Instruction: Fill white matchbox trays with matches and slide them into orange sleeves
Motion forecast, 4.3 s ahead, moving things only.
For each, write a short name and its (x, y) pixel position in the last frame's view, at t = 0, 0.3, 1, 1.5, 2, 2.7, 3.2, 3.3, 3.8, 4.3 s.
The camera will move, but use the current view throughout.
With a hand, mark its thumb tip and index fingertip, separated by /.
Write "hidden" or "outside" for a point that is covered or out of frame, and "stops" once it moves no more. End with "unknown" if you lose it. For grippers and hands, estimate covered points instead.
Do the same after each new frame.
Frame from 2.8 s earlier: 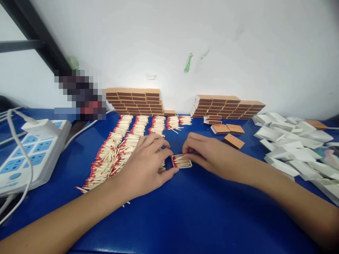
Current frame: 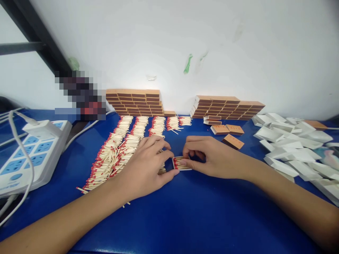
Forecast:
pinch of red-tipped matches: hidden hidden (174, 132) (178, 137) hidden hidden hidden hidden hidden hidden
pinch of red-tipped matches: hidden hidden hidden hidden hidden (177, 131) (176, 133) (177, 134) (181, 153) hidden
right hand: (182, 159)/(188, 160) (185, 130)/(183, 128) (179, 134)/(182, 136) (184, 137)/(187, 140) (183, 144)/(186, 147) (184, 133)/(186, 136) (182, 133)/(184, 135) (182, 133)/(185, 136) (187, 149)/(191, 152) (211, 130)/(216, 132)

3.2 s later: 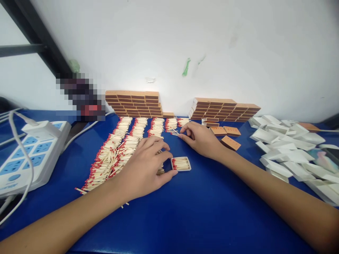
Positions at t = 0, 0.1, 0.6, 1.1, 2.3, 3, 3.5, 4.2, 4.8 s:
white matchbox tray with matches: (181, 164) (181, 164) (179, 161) (180, 162) (177, 151) (177, 150) (178, 144) (177, 143) hidden
orange matchbox sleeve: (218, 131) (218, 131) (218, 131) (216, 131) (205, 142) (195, 146) (197, 140) (198, 138) (187, 146)
pinch of red-tipped matches: (175, 134) (175, 135) (179, 154) hidden hidden hidden hidden hidden hidden
left hand: (176, 171)/(173, 161) (176, 171)/(173, 161) (175, 167)/(172, 158) (176, 168)/(172, 159) (173, 158)/(170, 149) (170, 158)/(170, 147) (172, 154)/(173, 141) (174, 154)/(174, 137) (178, 163)/(179, 137)
right hand: (180, 135)/(183, 136) (180, 135)/(183, 137) (185, 150)/(189, 154) (209, 132)/(213, 134) (208, 149)/(207, 141) (197, 155)/(191, 146) (199, 152)/(189, 136) (192, 151)/(181, 134) (186, 152)/(170, 136)

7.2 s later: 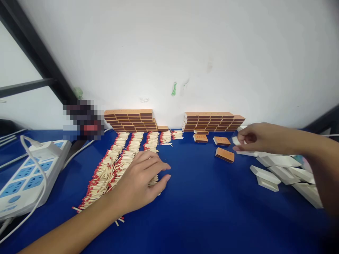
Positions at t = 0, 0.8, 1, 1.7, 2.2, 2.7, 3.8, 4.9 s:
white matchbox tray: hidden (181, 173) (179, 176) (188, 189) (187, 188) (186, 187) (183, 187) (179, 179)
white matchbox tray: hidden (190, 166) (186, 166) (197, 157) (200, 156) stops
small pile of red-tipped matches: (177, 135) (177, 135) (177, 135) (177, 135) (177, 135) (176, 135) (176, 139) (184, 149)
left hand: (168, 176)/(171, 170) (175, 184)/(176, 169) (173, 181)/(175, 174) (180, 196)/(175, 187) (182, 193)/(186, 187) (176, 193)/(189, 183) (177, 192)/(180, 189) (172, 184)/(175, 182)

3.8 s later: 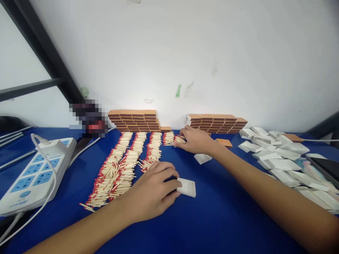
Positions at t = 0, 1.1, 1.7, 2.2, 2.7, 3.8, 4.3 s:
white matchbox tray: (186, 187) (182, 179) (180, 173) stops
small pile of red-tipped matches: (179, 140) (187, 150) stops
left hand: (180, 191)/(183, 189) (175, 184)/(178, 182) (172, 181)/(177, 168) (172, 179)/(177, 166) stops
right hand: (174, 142)/(182, 137) (199, 163)/(202, 156) (194, 158)/(197, 161) (193, 156)/(194, 158) (194, 158)/(195, 161) stops

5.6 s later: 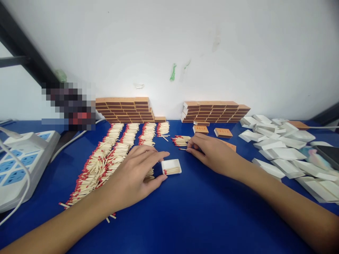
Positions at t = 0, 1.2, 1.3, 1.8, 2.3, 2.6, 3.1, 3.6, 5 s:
right hand: (190, 147)/(192, 151) (182, 153)/(182, 153) (186, 148)/(185, 148) (186, 147)/(187, 149) (178, 161)/(177, 163) (188, 144)/(185, 146) (187, 146)/(188, 149) (177, 162)/(177, 164) (185, 147)/(187, 150)

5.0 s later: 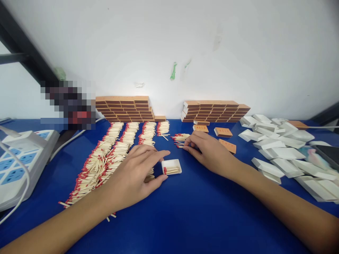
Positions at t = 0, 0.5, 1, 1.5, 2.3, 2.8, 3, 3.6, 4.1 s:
right hand: (186, 146)/(188, 149) (186, 147)/(189, 151) (187, 150)/(189, 152) (179, 159)/(181, 161) (184, 146)/(186, 149) (184, 147)/(185, 151) (178, 160)/(177, 163) (186, 144)/(187, 147) (177, 165)/(177, 166)

